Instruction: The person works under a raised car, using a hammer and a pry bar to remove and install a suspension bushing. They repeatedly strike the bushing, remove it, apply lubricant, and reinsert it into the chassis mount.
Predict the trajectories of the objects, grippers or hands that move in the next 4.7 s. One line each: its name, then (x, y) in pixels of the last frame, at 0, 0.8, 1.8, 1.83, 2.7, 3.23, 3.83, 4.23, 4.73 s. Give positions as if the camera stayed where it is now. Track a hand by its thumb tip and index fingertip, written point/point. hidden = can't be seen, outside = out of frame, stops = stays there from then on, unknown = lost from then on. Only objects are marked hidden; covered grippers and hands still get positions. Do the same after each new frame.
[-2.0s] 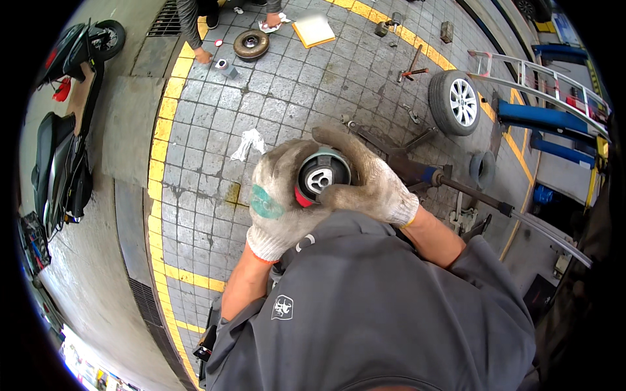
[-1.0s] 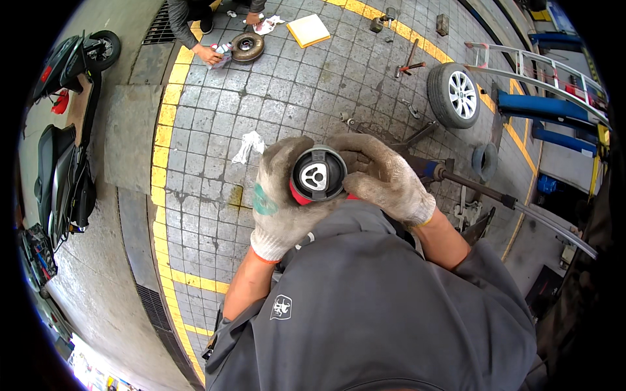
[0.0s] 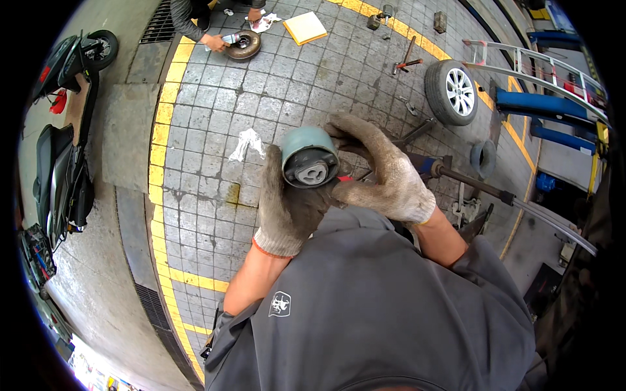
round rubber and metal suspension bushing: (310, 160) (323, 164) (346, 163) (348, 159) (413, 101) (425, 43) (437, 34) (457, 36) (482, 47)
left hand: (263, 148)/(325, 140) (280, 154)/(344, 153) (343, 164)/(349, 156) (347, 161)/(352, 152) (416, 104)/(407, 101) (429, 42)/(421, 45) (442, 33)/(433, 39) (463, 39)/(453, 42) (486, 50)/(475, 49)
right hand: (338, 187)/(340, 120) (338, 193)/(339, 129) (353, 194)/(356, 135) (356, 191)/(359, 132) (414, 120)/(416, 83) (422, 56)/(425, 29) (433, 40)/(434, 25) (453, 40)/(457, 27) (476, 48)/(486, 39)

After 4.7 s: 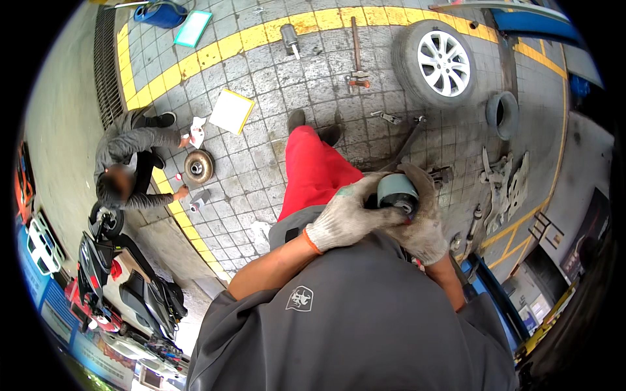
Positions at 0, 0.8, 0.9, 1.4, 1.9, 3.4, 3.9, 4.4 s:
round rubber and metal suspension bushing: (397, 195) (424, 93) (432, 96) (491, 138) (534, 124) (528, 208) (508, 250) (502, 209)
left hand: (398, 217)/(393, 179) (434, 96)/(418, 93) (443, 101)/(426, 98) (495, 144)/(483, 136) (541, 128)/(533, 114) (525, 206)/(524, 213) (505, 250)/(504, 258) (506, 207)/(497, 218)
right hand: (379, 215)/(407, 167) (417, 106)/(447, 73) (419, 103)/(453, 82) (481, 142)/(512, 144) (495, 331)/(477, 360) (483, 337)/(480, 338) unknown

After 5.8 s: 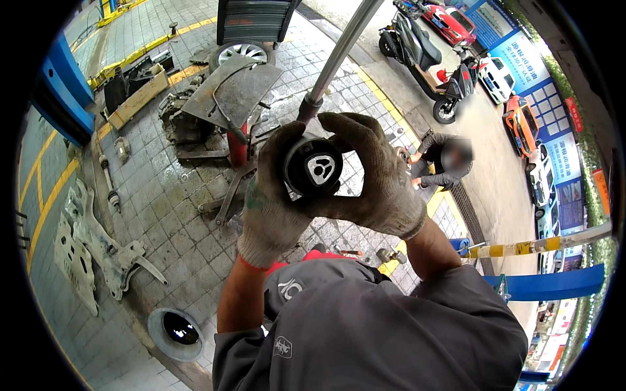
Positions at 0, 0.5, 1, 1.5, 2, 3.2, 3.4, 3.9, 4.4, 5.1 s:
round rubber and metal suspension bushing: (313, 167) (333, 170) (375, 175) (379, 168) (395, 167) (417, 154) (440, 142) (477, 120) (480, 130) (539, 63)
left hand: (335, 189)/(291, 126) (346, 195)/(309, 127) (369, 197)/(347, 145) (381, 197)/(344, 141) (394, 202)/(352, 135) (392, 197)/(424, 117) (413, 188)/(450, 116) (427, 145)/(565, 105) (431, 140)/(560, 129) unknown
right hand: (317, 206)/(327, 118) (332, 208)/(357, 131) (402, 181)/(412, 130) (400, 182)/(411, 139) (398, 200)/(428, 139) (418, 199)/(417, 120) (434, 186)/(444, 106) (458, 174)/(478, 66) (466, 176)/(477, 70) (533, 147)/(539, 53)

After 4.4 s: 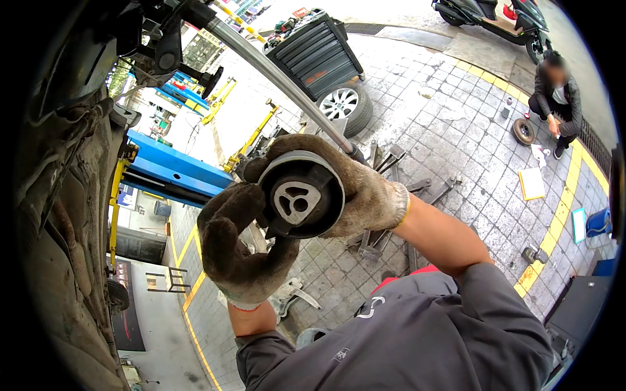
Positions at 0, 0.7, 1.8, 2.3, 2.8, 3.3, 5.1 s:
round rubber and metal suspension bushing: (300, 195) (196, 180) hidden hidden hidden hidden hidden
left hand: (285, 218)/(217, 211) (230, 194)/(148, 184) unknown
right hand: (302, 241)/(273, 144) (222, 241)/(209, 129) (202, 52)/(233, 5) (216, 65)/(246, 21) (242, 51)/(251, 34) (243, 50)/(253, 33) (239, 62)/(246, 57)

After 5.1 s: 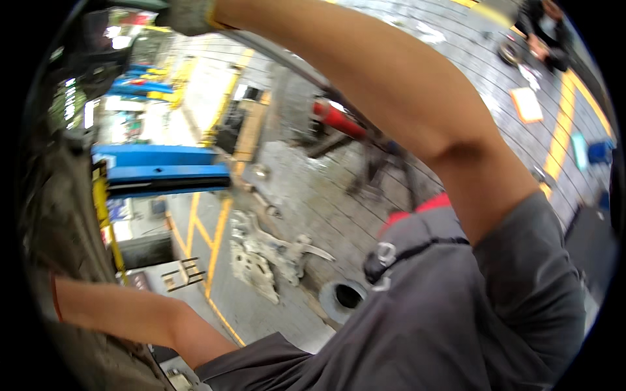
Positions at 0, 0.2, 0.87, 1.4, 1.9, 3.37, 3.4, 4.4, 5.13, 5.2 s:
round rubber and metal suspension bushing: hidden (107, 235) (406, 216) (417, 228) (394, 208) (339, 203) (338, 204) (325, 190) (281, 177) (261, 173)
red-handled ball-peen hammer: hidden hidden (496, 186) (496, 185) (511, 133) (515, 212) (512, 209) (503, 211) (492, 232) (482, 242)
right hand: (171, 13)/(180, 6) (300, 2)/outside (490, 219)/(495, 221) (494, 185)/(493, 190) (497, 192)/(497, 189) (528, 181)/(514, 182) (532, 185)/(517, 185) (511, 177)/(495, 168) (492, 197)/(479, 159) (477, 196)/(463, 149)

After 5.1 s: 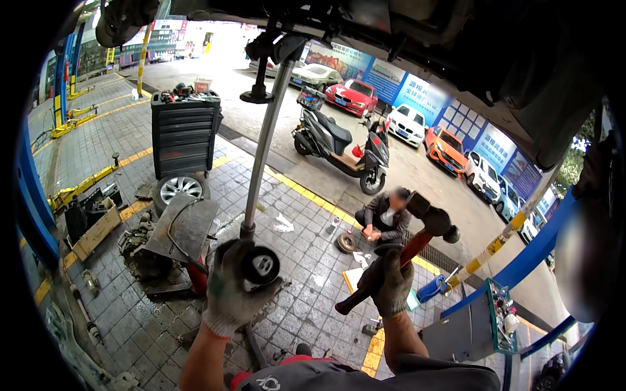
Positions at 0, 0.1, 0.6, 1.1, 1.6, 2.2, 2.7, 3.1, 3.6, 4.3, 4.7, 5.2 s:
round rubber and metal suspension bushing: (260, 266) (267, 250) outside hidden hidden hidden hidden hidden outside outside stops
red-handled ball-peen hammer: (403, 256) (405, 250) (455, 141) (441, 27) outside outside outside (414, 47) (383, 53) (396, 50) (413, 27) (414, 8)
left hand: (277, 282)/(251, 244) (283, 268)/(256, 225) outside outside outside outside outside outside outside outside outside outside
right hand: (396, 250)/(381, 251) (397, 242)/(381, 241) (455, 115)/(429, 101) outside outside outside outside (423, 1)/(407, 8) (392, 0)/(370, 30) (414, 3)/(380, 20) outside outside

